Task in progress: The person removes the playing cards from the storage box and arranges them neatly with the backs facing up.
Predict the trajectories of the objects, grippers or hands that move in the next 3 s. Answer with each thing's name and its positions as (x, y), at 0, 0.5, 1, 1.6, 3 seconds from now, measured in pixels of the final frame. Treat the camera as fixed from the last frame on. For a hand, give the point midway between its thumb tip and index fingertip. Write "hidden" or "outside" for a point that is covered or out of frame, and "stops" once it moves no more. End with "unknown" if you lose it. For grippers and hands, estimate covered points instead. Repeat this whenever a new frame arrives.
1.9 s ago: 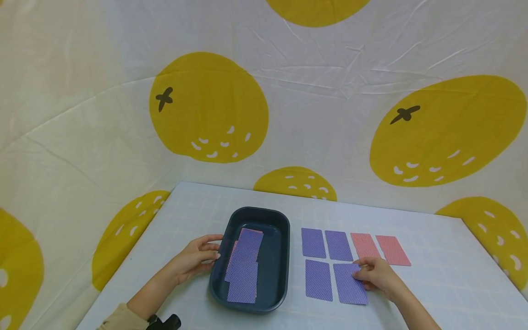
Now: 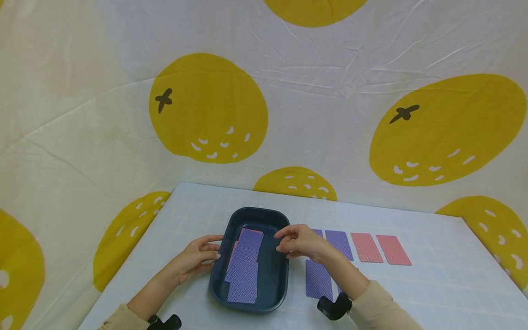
purple-backed playing card: (243, 282) (243, 282) (243, 282) (243, 282) (250, 256)
right hand: (276, 246) (256, 247) (245, 253) (246, 274) (255, 245)

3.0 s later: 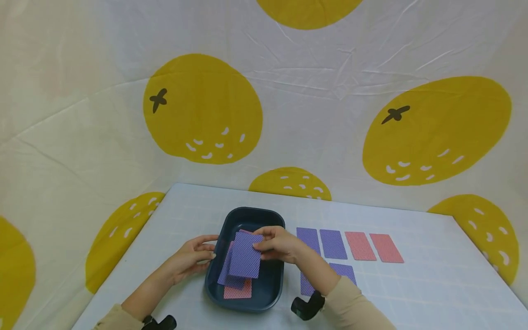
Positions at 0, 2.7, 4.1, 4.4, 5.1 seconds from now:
purple-backed playing card: (246, 256) (377, 284) (373, 279) stops
right hand: (251, 245) (383, 276) (370, 262) (355, 249) (306, 228)

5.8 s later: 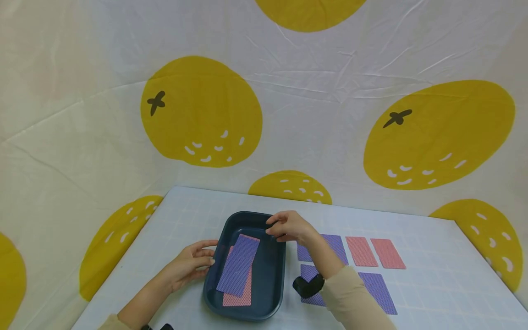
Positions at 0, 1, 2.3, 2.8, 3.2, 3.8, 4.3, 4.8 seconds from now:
purple-backed playing card: (234, 276) (234, 276) (234, 274) (236, 257) (236, 250) (243, 239) (253, 235) (267, 233)
right hand: (266, 230) (235, 249) (236, 265) (237, 246) (238, 239) (247, 231) (257, 224) (270, 221)

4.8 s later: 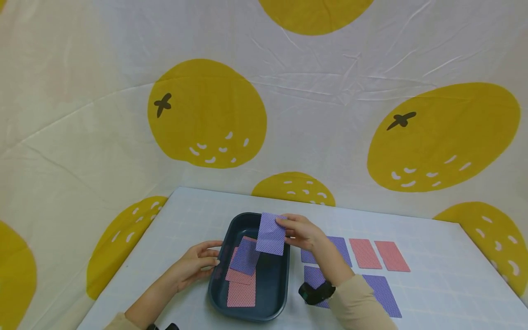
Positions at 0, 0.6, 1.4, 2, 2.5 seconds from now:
purple-backed playing card: (271, 234) (291, 235) (318, 239) (344, 247) hidden
right hand: (274, 222) (297, 225) (325, 229) (352, 238) unknown

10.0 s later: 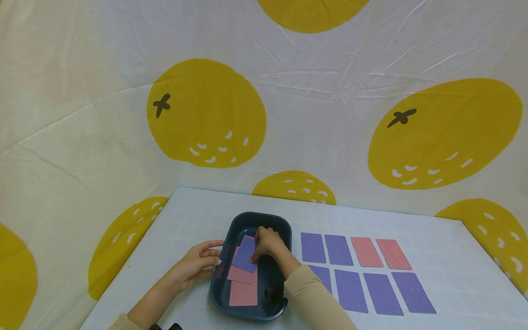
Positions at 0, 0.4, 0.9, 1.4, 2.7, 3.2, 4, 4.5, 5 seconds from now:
purple-backed playing card: (247, 255) (247, 254) (250, 248) (251, 241) (274, 240) (283, 250) (303, 281) (317, 303) (326, 320)
right hand: (252, 253) (253, 251) (255, 244) (256, 234) (279, 231) (288, 240) (308, 270) (323, 293) (333, 313)

